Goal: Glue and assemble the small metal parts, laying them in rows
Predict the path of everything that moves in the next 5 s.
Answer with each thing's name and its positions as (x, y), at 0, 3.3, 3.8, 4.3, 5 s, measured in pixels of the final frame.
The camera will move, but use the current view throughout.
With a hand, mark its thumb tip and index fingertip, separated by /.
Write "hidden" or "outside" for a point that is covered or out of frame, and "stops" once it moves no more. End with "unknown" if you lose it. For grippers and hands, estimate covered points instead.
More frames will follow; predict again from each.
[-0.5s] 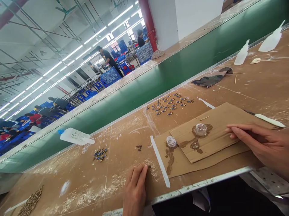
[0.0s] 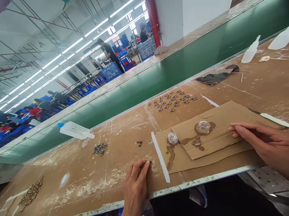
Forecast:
small gold and blue metal part: hidden (127, 159) (169, 140) (208, 120) (215, 115)
left hand: (142, 171)/(149, 163) (127, 159)/(123, 158) (172, 135)/(162, 137) (215, 122)/(200, 121) (221, 116)/(206, 116)
right hand: (237, 128)/(232, 125) (254, 128)/(236, 126) (260, 123)/(245, 122) (271, 119)/(254, 118) (275, 118)/(254, 120)

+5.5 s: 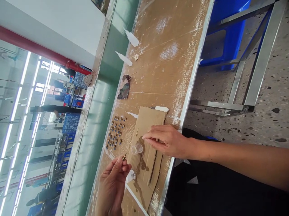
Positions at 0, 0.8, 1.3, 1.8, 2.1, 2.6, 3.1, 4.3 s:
small gold and blue metal part: (124, 157) outside (133, 210) (131, 153) (132, 152) (133, 151) (134, 151) outside
left hand: (124, 161)/(123, 159) outside outside/(128, 215) (129, 156)/(129, 156) (130, 154)/(130, 154) (132, 154)/(131, 154) (132, 153)/(131, 154) outside
right hand: (149, 140)/(146, 143) (148, 146)/(148, 146) (147, 146)/(146, 146) (148, 142)/(146, 142) (148, 141)/(147, 142) (148, 140)/(147, 142) (148, 140)/(147, 142) (148, 149)/(148, 147)

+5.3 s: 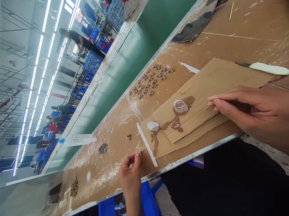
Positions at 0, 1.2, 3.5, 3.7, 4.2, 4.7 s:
small gold and blue metal part: (140, 152) (140, 152) (134, 137) (129, 104) (129, 96) (129, 96)
left hand: (138, 153)/(138, 157) (140, 152)/(139, 156) (131, 144)/(131, 142) (126, 103)/(127, 105) (118, 123)/(119, 126) (123, 140)/(128, 139)
right hand: (218, 100)/(212, 100) (218, 100)/(213, 100) (207, 144)/(195, 143) (209, 124)/(201, 118) (209, 124)/(200, 117) (205, 126)/(199, 117)

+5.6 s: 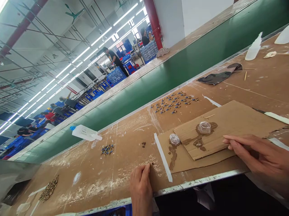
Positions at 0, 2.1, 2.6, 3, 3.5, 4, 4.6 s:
small gold and blue metal part: hidden hidden hidden (114, 148) (164, 141) (209, 121) (215, 118)
left hand: (148, 172)/(151, 164) (104, 147)/(102, 147) unknown

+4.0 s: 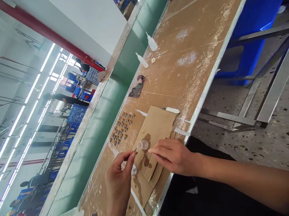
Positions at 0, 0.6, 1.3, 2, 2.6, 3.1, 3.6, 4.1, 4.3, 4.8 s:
small gold and blue metal part: (136, 153) (139, 146) (140, 145) (127, 162) (129, 214) (129, 213) (129, 212) (129, 211) (130, 210) (128, 213)
left hand: (134, 155)/(134, 154) (138, 147)/(138, 149) (139, 146)/(140, 149) (126, 166)/(124, 167) outside outside (128, 213)/outside (129, 211)/(131, 215) (129, 210)/(131, 215) (128, 215)/outside
right hand: (156, 155)/(151, 154) (157, 152)/(152, 151) (156, 152)/(151, 151) (158, 153)/(152, 151) (155, 164)/(147, 165) (154, 162)/(149, 163) (154, 161)/(149, 161) (154, 161)/(148, 161) (155, 161)/(148, 161) (154, 170)/(146, 173)

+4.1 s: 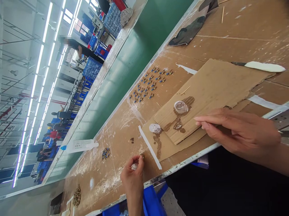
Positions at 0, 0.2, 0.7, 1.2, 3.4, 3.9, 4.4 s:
small gold and blue metal part: (142, 156) (142, 156) (142, 157) (174, 181) (179, 187) (185, 187) (137, 137)
left hand: (143, 156)/(142, 160) (142, 156)/(142, 159) (143, 159)/(143, 162) (173, 191)/(174, 187) unknown
right hand: (205, 121)/(195, 119) (207, 122)/(196, 120) (208, 131)/(199, 130) (182, 182)/(176, 181) (186, 187)/(180, 187) (188, 190)/(183, 190) (216, 128)/(204, 129)

